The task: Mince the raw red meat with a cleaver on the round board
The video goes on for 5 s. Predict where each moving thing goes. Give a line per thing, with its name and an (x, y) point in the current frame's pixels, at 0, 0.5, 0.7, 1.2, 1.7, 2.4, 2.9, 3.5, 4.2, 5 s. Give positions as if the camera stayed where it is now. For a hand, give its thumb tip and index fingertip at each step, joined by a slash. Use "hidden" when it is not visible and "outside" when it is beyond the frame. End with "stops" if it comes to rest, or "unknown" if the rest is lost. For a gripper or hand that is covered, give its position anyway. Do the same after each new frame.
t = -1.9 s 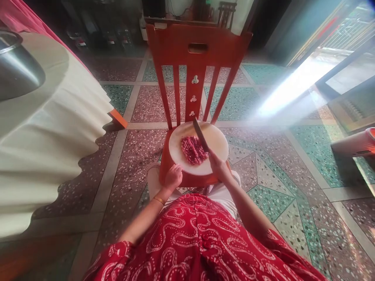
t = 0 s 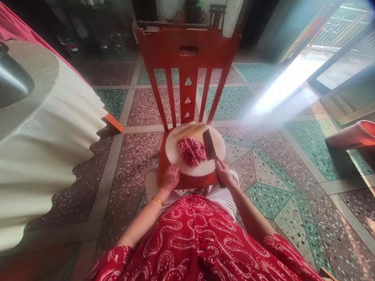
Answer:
steel cleaver: (210, 147) (204, 158) (202, 146) (192, 135) (190, 127) (188, 150) (184, 133) (196, 144) (197, 143) (193, 142)
left hand: (177, 172)/(181, 169) (177, 173)/(181, 169) (177, 173)/(181, 169) (177, 172)/(181, 168) (177, 173)/(181, 168) (186, 165)/(188, 167) (180, 154)/(180, 155) (186, 153)/(182, 158) (185, 153)/(181, 158) (184, 151)/(180, 155)
right hand: (216, 162)/(214, 156) (203, 170)/(200, 167) (203, 159)/(203, 154) (202, 154)/(201, 145) (199, 152)/(199, 143) (192, 160)/(193, 152) (221, 179)/(217, 175) (234, 177)/(229, 173) (244, 180)/(239, 176) (249, 180)/(243, 176)

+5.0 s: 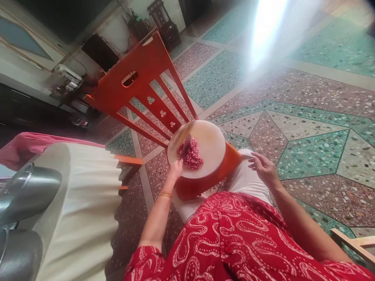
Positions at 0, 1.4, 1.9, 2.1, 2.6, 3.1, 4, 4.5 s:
steel cleaver: (186, 147) (180, 156) (190, 167) (205, 176) (189, 149) (186, 151) (181, 155) (170, 140)
pile of minced red meat: (191, 154) (185, 157) (174, 163) (174, 163) (179, 154) (176, 158) stops
left hand: (181, 159)/(181, 164) (184, 164)/(187, 168) (204, 173)/(211, 175) (201, 179)/(207, 183) (180, 150)/(187, 154) (185, 175)/(186, 171) stops
right hand: (255, 157)/(251, 153) (210, 173)/(209, 168) (218, 173)/(213, 168) (233, 174)/(229, 172) (211, 154)/(210, 153) unknown

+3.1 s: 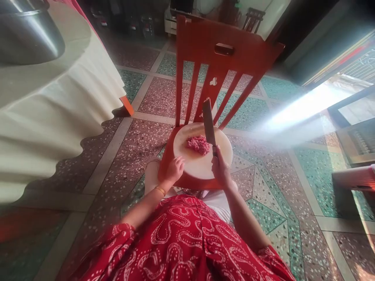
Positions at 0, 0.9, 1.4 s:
steel cleaver: (202, 147) (198, 147) (204, 128)

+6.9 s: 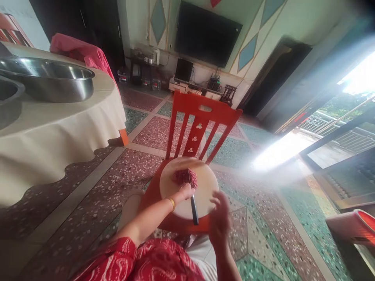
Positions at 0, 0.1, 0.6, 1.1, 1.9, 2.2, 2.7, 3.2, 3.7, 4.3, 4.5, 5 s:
steel cleaver: (191, 190) (191, 184) (198, 170) (195, 169) (188, 180) (185, 179) (189, 165) (180, 180) (181, 172) (179, 178) (178, 183) (182, 176)
left hand: (195, 189)/(191, 196) (195, 188)/(191, 197) (175, 190)/(175, 191) (167, 198)/(166, 186) (164, 203)/(170, 196) stops
right hand: (200, 204)/(202, 194) (197, 206)/(199, 197) (201, 200)/(204, 187) (199, 200)/(202, 188) (194, 200)/(195, 189) (193, 202)/(193, 191) (193, 199)/(195, 187) (188, 202)/(188, 190) (188, 202)/(188, 190) (187, 207)/(187, 194) stops

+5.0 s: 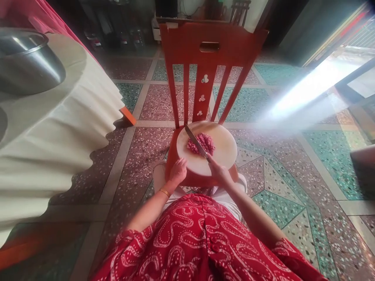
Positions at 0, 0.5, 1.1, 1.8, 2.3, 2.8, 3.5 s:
steel cleaver: (196, 142) (197, 153) (194, 147) (202, 146) (208, 138) (207, 144) (211, 144)
right hand: (209, 167)/(206, 156) (213, 170)/(208, 160) (213, 170)/(209, 160) (215, 165)/(213, 155) (219, 163)/(217, 153) (218, 162)/(217, 153) (223, 161)/(222, 152)

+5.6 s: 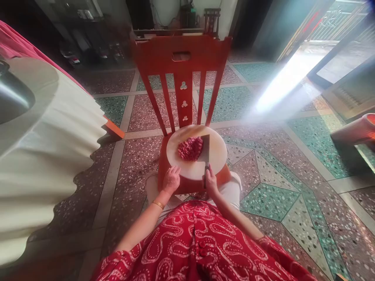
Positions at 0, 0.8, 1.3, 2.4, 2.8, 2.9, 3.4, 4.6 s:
steel cleaver: (204, 151) (188, 149) (188, 132) (189, 144) (192, 147) (192, 145) (197, 132) (214, 142)
right hand: (207, 170)/(209, 163) (200, 163)/(197, 155) (203, 163)/(201, 153) (204, 163)/(201, 155) (204, 161)/(201, 153) (204, 160)/(201, 152) (207, 158)/(206, 150) (223, 156)/(221, 158)

